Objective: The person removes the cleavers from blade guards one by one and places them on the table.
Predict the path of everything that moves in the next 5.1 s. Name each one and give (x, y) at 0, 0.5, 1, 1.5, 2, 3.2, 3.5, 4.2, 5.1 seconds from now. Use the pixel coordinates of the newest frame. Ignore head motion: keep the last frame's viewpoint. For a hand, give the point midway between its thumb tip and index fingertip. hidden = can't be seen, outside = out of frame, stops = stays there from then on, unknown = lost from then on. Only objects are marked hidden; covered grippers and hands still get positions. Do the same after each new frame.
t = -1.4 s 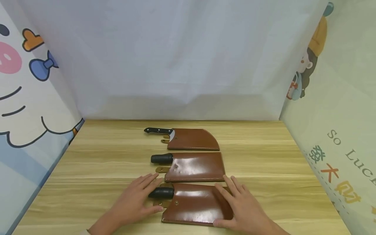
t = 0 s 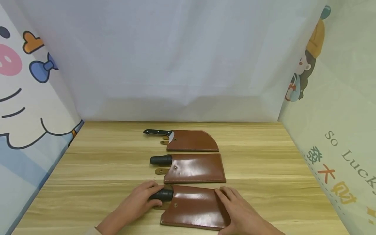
black cleaver with ribbed handle: (164, 195) (163, 195) (161, 190) (158, 192) (159, 192) (161, 195) (159, 195) (155, 194) (152, 194)
large brown leather blade guard: (198, 208) (197, 209) (196, 204) (195, 204) (195, 205) (206, 201) (209, 200) (216, 198) (224, 199)
left hand: (163, 190) (162, 189) (161, 186) (161, 189) (161, 189) (148, 184) (144, 183) (135, 182) (126, 181)
right hand: (212, 204) (214, 204) (215, 199) (213, 200) (213, 200) (222, 197) (225, 197) (232, 196) (239, 196)

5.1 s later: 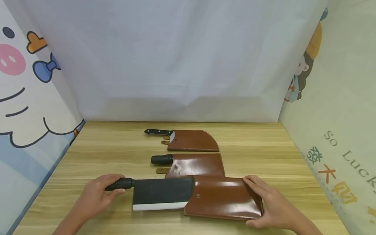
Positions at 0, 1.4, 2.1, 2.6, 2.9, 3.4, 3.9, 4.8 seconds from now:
black cleaver with ribbed handle: (153, 193) (144, 204) stops
large brown leather blade guard: (224, 198) (235, 205) (233, 208) stops
left hand: (127, 180) (119, 190) (121, 192) (122, 193) (123, 185) (135, 166) (155, 156) (165, 156)
right hand: (238, 195) (247, 199) (245, 205) (246, 203) (244, 194) (236, 178) (223, 163) (209, 163)

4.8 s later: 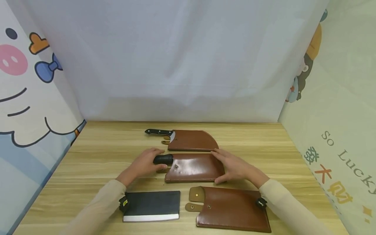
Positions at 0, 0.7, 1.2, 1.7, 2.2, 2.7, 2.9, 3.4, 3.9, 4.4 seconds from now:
black cleaver with ribbed handle: (164, 159) (163, 159) (164, 159) (164, 158) (161, 153) stops
left hand: (165, 156) (164, 158) (164, 158) (164, 157) (162, 152) (163, 151) (163, 152) (162, 154) (160, 154) (158, 153)

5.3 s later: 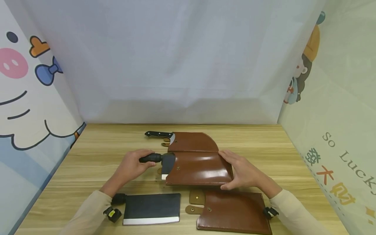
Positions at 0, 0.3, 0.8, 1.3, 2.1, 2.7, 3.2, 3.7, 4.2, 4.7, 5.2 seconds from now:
black cleaver with ribbed handle: (164, 163) (164, 164) (161, 165) (160, 164) (159, 165) (157, 165) (154, 163) (149, 164) (148, 170) (148, 172) (148, 174)
rectangular brown leather blade guard: (201, 168) (204, 168) (207, 168) (211, 167) (216, 168) (220, 169) (225, 167) (228, 167) (227, 169) stops
left hand: (155, 155) (153, 155) (148, 155) (144, 154) (140, 154) (136, 154) (131, 152) (127, 154) (127, 158) (127, 161) (128, 164)
right hand: (216, 166) (218, 165) (221, 165) (224, 165) (229, 166) (233, 168) (238, 165) (241, 165) (239, 166) (237, 165) (236, 165)

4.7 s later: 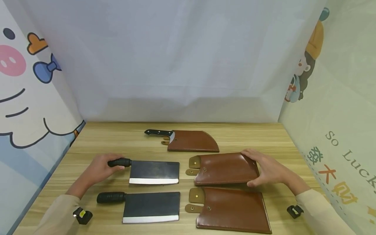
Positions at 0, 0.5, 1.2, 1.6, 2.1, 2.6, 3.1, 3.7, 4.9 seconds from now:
left hand: (126, 159) (128, 163) (128, 158) (136, 145) (151, 132) (155, 129) stops
right hand: (238, 164) (236, 164) (236, 162) (229, 151) (217, 139) (206, 135) (201, 139) (199, 141) (204, 137)

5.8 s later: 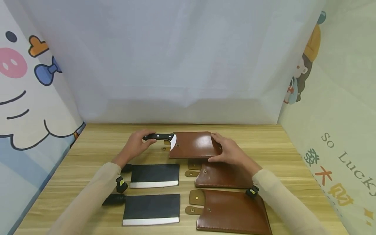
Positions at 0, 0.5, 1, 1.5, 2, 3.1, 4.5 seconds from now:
silver cleaver with riveted handle: (165, 137) (166, 138) (167, 139) (168, 143) (167, 142) (163, 143) (157, 143)
curved brown leather blade guard: (197, 145) (197, 146) (199, 147) (202, 147) (205, 146) (210, 147) (221, 145)
left hand: (156, 135) (156, 136) (155, 137) (151, 137) (146, 137) (139, 136) (128, 136)
right hand: (206, 144) (207, 146) (209, 146) (212, 146) (214, 146) (219, 146) (229, 146)

